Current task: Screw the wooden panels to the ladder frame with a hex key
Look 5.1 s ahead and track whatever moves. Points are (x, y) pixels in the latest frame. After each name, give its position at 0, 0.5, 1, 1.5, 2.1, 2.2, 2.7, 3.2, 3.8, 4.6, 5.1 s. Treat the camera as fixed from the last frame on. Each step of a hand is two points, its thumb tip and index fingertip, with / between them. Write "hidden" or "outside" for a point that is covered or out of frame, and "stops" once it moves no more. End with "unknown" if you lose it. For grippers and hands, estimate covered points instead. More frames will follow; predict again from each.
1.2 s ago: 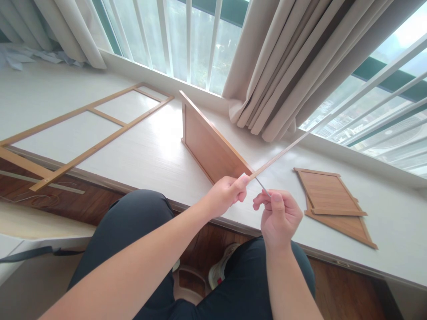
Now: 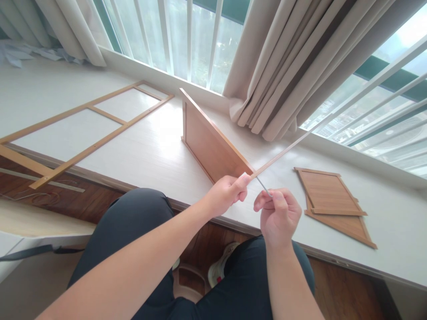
right hand: (274, 191)/(265, 196) (275, 190)/(263, 205) (275, 189)/(265, 206) (273, 191)/(262, 202) (273, 193)/(261, 203) (273, 192)/(261, 204) (272, 191)/(259, 205) (274, 192)/(259, 205) (271, 190)/(260, 204) stops

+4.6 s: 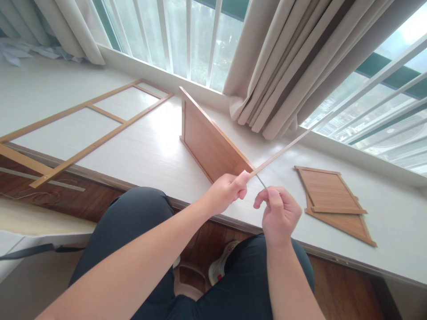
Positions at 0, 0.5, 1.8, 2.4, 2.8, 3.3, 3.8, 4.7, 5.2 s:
metal hex key: (262, 182) (262, 183) (275, 189) (249, 196) (251, 203) hidden hidden hidden hidden
wooden shelf panel: (211, 143) (211, 143) (211, 142) (213, 143) (216, 156) stops
wooden ladder frame: (294, 141) (294, 142) (293, 143) (280, 154) (280, 159) stops
left hand: (249, 171)/(240, 200) (249, 171)/(240, 200) (248, 171)/(240, 198) (225, 191)/(222, 200) (216, 194)/(219, 195) (217, 194)/(221, 192) (218, 195)/(221, 193) (85, 216)/(99, 214) outside
right hand: (271, 189)/(261, 202) (272, 189)/(262, 201) (280, 192)/(270, 203) (255, 197)/(254, 205) (256, 201)/(255, 204) (239, 194)/(239, 182) (236, 191)/(235, 182) (240, 196)/(240, 188) (241, 198)/(240, 191)

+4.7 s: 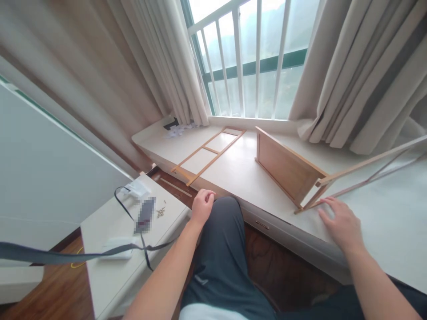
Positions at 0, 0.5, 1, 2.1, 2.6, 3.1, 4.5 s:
wooden shelf panel: (288, 169) (288, 169) (288, 169) (288, 169) (288, 169) (285, 160) (276, 169)
wooden ladder frame: (377, 171) (377, 171) (377, 171) (377, 171) (377, 171) (386, 162) (377, 172)
small screw: hidden hidden hidden (280, 228) (299, 230) (311, 224) (303, 225)
left hand: (211, 195)/(215, 197) (161, 209)/(161, 206) (163, 204)/(166, 202) (284, 227)/(279, 231) (305, 227)/(297, 227) (298, 212)/(294, 204) (282, 221)/(283, 223)
right hand: (321, 208)/(321, 201) (321, 209)/(321, 204) (321, 209)/(321, 204) (286, 232)/(286, 226) (299, 230)/(298, 229) (314, 223)/(310, 227) (305, 224)/(303, 227)

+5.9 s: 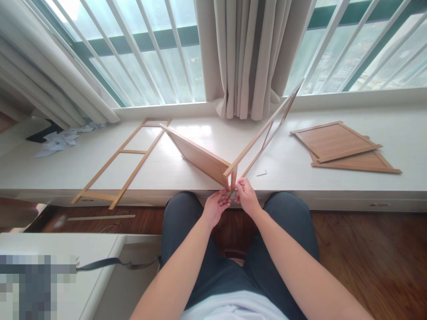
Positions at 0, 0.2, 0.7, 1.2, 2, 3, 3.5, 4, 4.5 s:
right hand: (235, 183)/(237, 186) (235, 183)/(237, 185) (242, 183)/(242, 185) (235, 197)/(237, 199) (233, 196)/(235, 197) (231, 194)/(233, 197) (233, 191)/(232, 197) (234, 193)/(234, 197) (236, 194)/(235, 195)

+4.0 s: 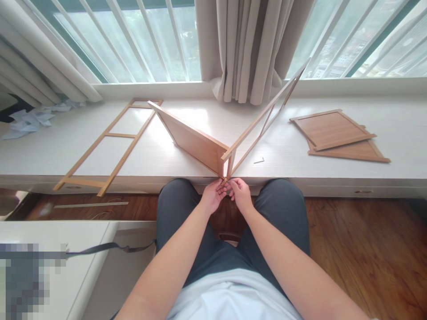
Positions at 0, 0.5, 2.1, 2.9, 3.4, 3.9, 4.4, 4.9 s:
metal hex key: (260, 161) (260, 161) (257, 172) (239, 192) (234, 187) stops
right hand: (230, 180)/(230, 184) (232, 181)/(231, 182) (254, 175)/(252, 173) (244, 193)/(242, 197) (241, 188)/(241, 187) (238, 191)/(236, 190) stops

